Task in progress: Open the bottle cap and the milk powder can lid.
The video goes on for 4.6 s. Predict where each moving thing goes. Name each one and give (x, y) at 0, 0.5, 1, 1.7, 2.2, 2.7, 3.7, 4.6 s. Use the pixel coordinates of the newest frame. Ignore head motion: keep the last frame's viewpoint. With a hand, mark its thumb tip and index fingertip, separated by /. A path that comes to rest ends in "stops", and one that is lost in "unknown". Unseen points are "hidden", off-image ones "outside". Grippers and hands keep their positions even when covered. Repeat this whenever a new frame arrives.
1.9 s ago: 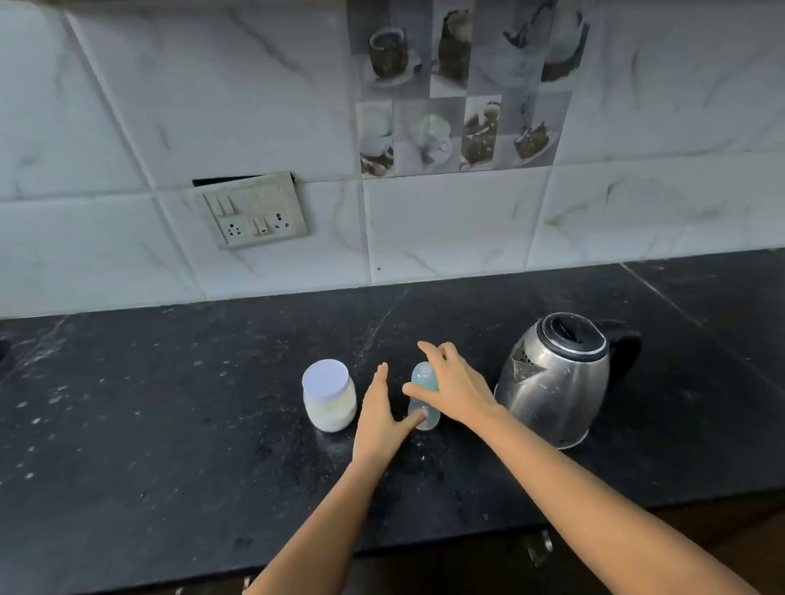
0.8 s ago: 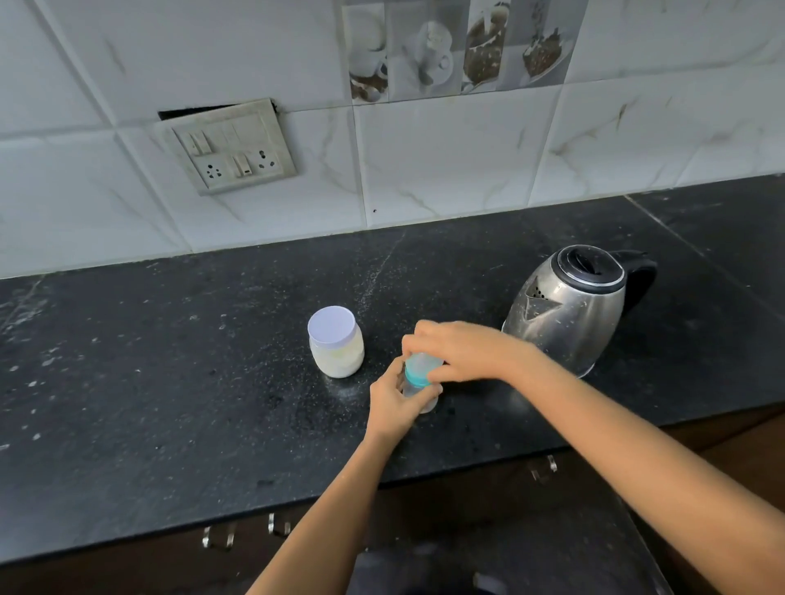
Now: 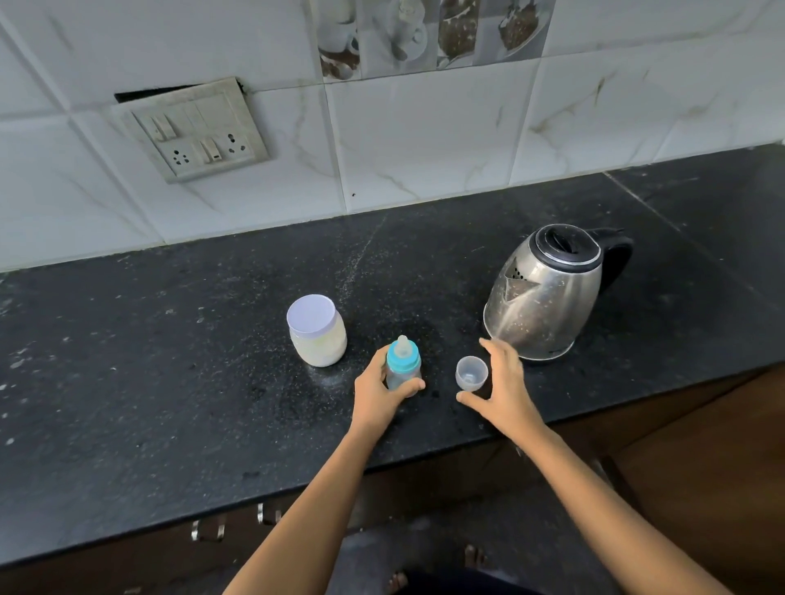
teal bottle ring with nipple: (402, 355) (404, 353) (403, 354) (489, 329) (485, 349) (476, 369) hidden (464, 368)
glass jar of milk powder: (319, 339) (319, 339) (319, 339) (319, 339) (319, 339) (319, 339) (319, 339) (317, 393)
lavender jar lid: (312, 314) (312, 314) (312, 314) (312, 314) (312, 314) (312, 314) (312, 314) (297, 367)
left hand: (423, 384)/(402, 345) (419, 383)/(403, 348) (422, 383)/(402, 344) (421, 384)/(406, 349) (424, 383)/(405, 349) (424, 383)/(405, 350) (331, 370)/(304, 355) (336, 402)/(298, 352)
right hand: (458, 394)/(478, 344) (383, 368)/(406, 343) (424, 355)/(412, 334) (474, 356)/(469, 321) (476, 380)/(473, 340) (470, 394)/(459, 352) (326, 328)/(329, 282) (276, 391)/(308, 348)

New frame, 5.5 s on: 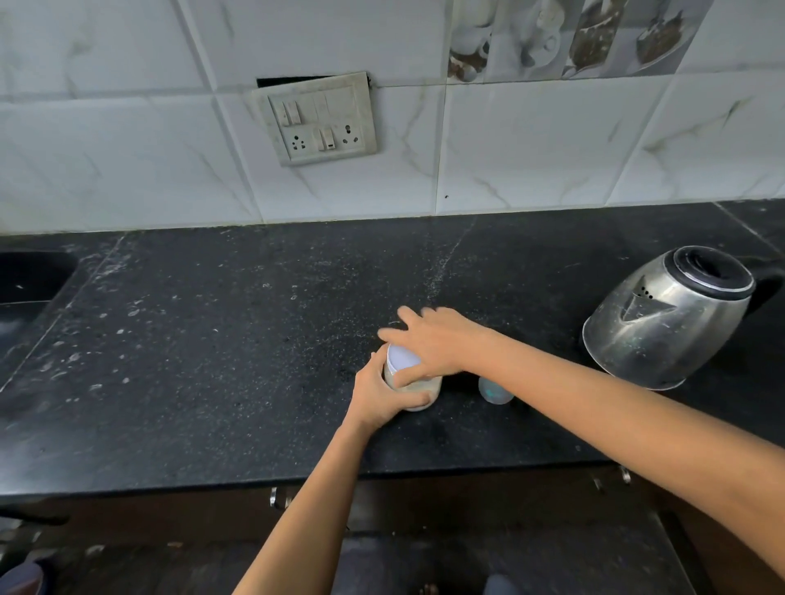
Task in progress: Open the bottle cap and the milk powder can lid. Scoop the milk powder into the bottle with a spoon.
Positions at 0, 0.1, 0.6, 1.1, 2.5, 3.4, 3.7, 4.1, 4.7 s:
lavender jar lid: (404, 358) (403, 361) (449, 303) (433, 323) stops
left hand: (430, 397)/(410, 353) (432, 399)/(411, 351) (439, 399)/(399, 333) (439, 383)/(404, 336) stops
right hand: (397, 375)/(388, 338) (407, 382)/(384, 355) (446, 323)/(450, 289) (440, 343)/(436, 309) (413, 351)/(426, 360) (415, 338)/(424, 353) (397, 348)/(397, 350) (415, 347)/(412, 352) (415, 338)/(412, 342)

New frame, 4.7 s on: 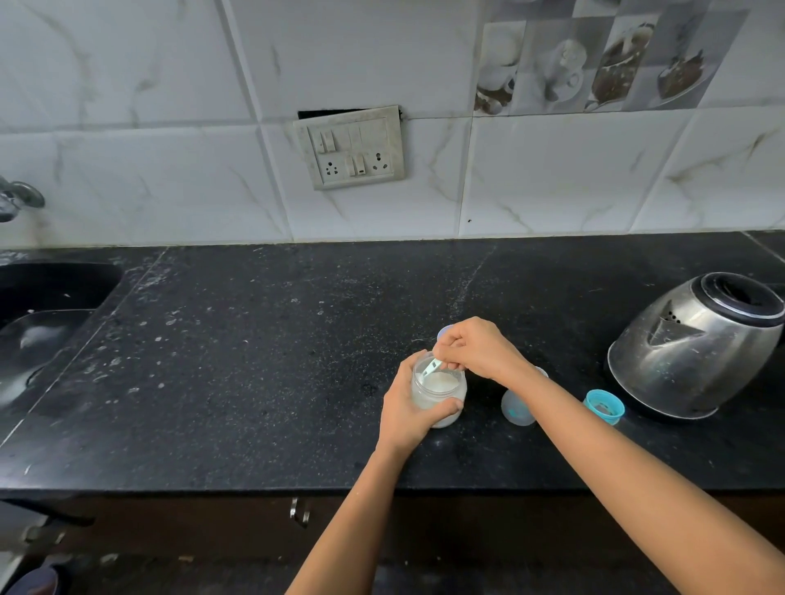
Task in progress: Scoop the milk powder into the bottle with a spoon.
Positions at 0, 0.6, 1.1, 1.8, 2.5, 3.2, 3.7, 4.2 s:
small pale green scoop: (429, 369) (447, 371) (446, 365) (493, 340) (549, 370) (539, 376) (527, 379) (533, 370)
left hand: (460, 403)/(429, 354) (461, 404)/(433, 355) (464, 405)/(435, 358) (489, 388)/(423, 326) (558, 417)/(506, 359) (547, 410)/(540, 371) stops
right hand: (439, 354)/(437, 358) (473, 356)/(471, 363) (477, 353)/(475, 358) (532, 325)/(524, 323) (591, 359)/(584, 358) (573, 357)/(564, 366) (553, 374)/(537, 375) (554, 356)/(542, 359)

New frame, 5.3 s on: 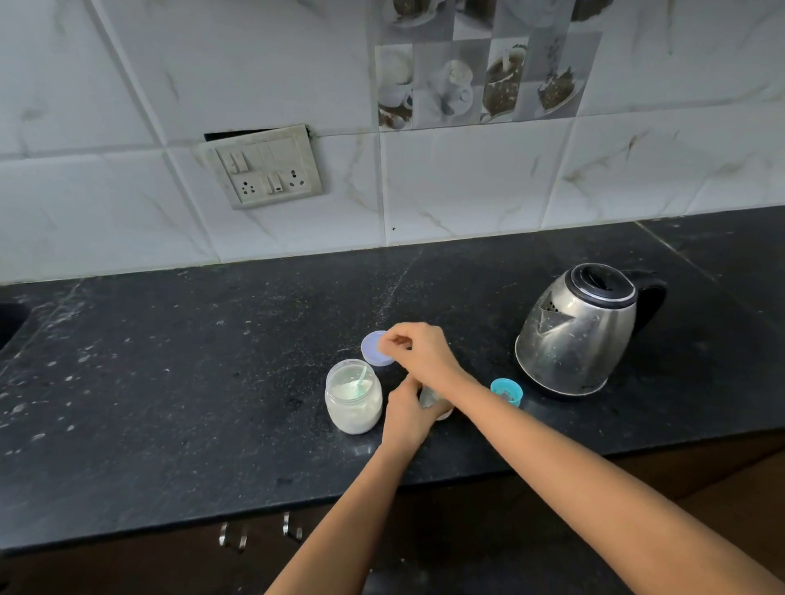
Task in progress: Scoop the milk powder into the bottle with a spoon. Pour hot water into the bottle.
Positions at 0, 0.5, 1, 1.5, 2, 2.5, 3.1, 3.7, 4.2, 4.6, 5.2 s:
clear baby bottle: (435, 399) (439, 389) (446, 385) (452, 373) (454, 363) (437, 364) (429, 368) stops
steel electric kettle: (578, 329) (578, 329) (582, 331) (576, 337) (554, 330) (533, 332) (523, 334) stops
left hand: (446, 401)/(434, 385) (452, 405)/(438, 371) (459, 399)/(442, 369) (466, 388)/(452, 355) (468, 377)/(455, 343) (453, 383)/(440, 349) (445, 385)/(430, 350) stops
right hand: (388, 347)/(383, 350) (626, 267)/(616, 267) (633, 272)/(631, 287) (642, 274)/(634, 302) (577, 254)/(583, 281) (525, 263)/(552, 281) (503, 265)/(531, 281) (500, 264)/(524, 279) (497, 261)/(523, 277) (497, 258)/(521, 274) (500, 258)/(528, 273)

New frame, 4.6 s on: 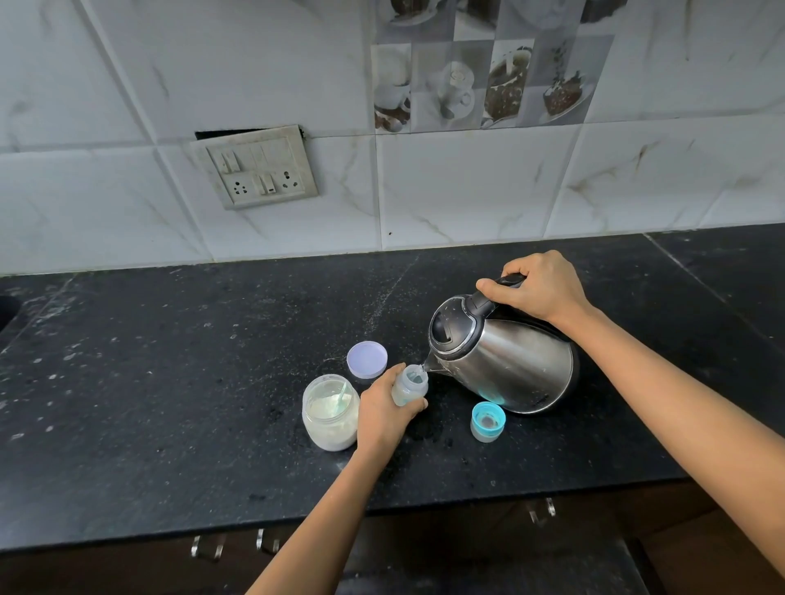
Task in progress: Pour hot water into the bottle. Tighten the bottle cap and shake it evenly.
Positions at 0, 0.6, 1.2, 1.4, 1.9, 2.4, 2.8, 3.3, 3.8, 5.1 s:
clear baby bottle: (410, 388) (411, 387) (409, 387) (410, 387) (415, 387) (434, 385) (435, 392) (430, 397) (423, 404) (424, 408)
teal bottle ring with nipple: (488, 417) (488, 417) (488, 417) (488, 417) (488, 417) (488, 417) (488, 417) (488, 417) (488, 417) (455, 364)
steel electric kettle: (504, 356) (505, 355) (505, 355) (505, 355) (509, 356) (522, 355) (546, 355) (557, 358) (564, 357) (564, 357)
left hand: (425, 403)/(408, 367) (428, 401)/(409, 365) (427, 402)/(406, 366) (427, 402)/(406, 366) (432, 402)/(411, 368) (453, 399)/(433, 365) (454, 405)/(432, 370) (447, 409)/(426, 375) (442, 421)/(411, 379) (451, 436)/(413, 410)
right hand: (483, 280)/(510, 296) (486, 279)/(516, 295) (484, 280)/(512, 297) (485, 279)/(513, 296) (495, 280)/(526, 299) (535, 275)/(547, 297) (609, 276)/(624, 319) (650, 295)/(624, 308) (480, 426)/(469, 380) (449, 379)/(456, 356)

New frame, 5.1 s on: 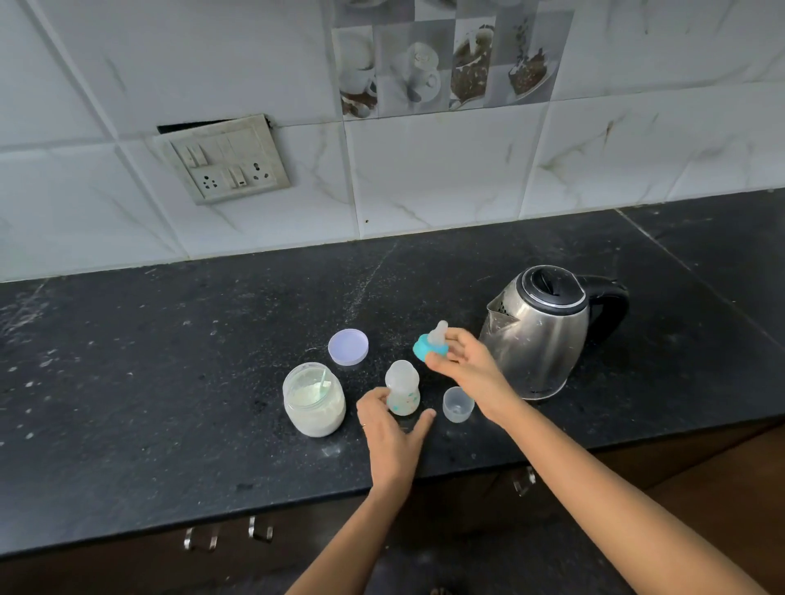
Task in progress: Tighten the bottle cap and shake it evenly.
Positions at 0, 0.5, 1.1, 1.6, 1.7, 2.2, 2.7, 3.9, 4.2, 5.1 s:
clear bottle cap: (457, 405) (457, 405) (457, 405) (457, 405) (457, 405) (457, 405) (457, 405) (436, 334) (399, 363) (399, 367)
teal bottle ring with nipple: (430, 345) (400, 371) (401, 370) (402, 372) (401, 372) (401, 373) (400, 372) (403, 372) (401, 376) (399, 378)
left hand: (430, 414)/(392, 391) (417, 401)/(398, 366) (417, 402)/(397, 368) (416, 403)/(396, 367) (416, 403)/(397, 368) (416, 405)/(399, 369) (404, 399)/(401, 372) (417, 404)/(393, 369) (416, 403)/(396, 369) (404, 408)/(388, 371)
right hand: (424, 359)/(431, 336) (403, 390)/(393, 355) (400, 394)/(405, 347) (414, 382)/(407, 354) (408, 391)/(388, 350) (403, 394)/(388, 358) (392, 383)/(402, 353) (432, 337)/(423, 313) (398, 372)/(386, 337) (387, 385)/(393, 344)

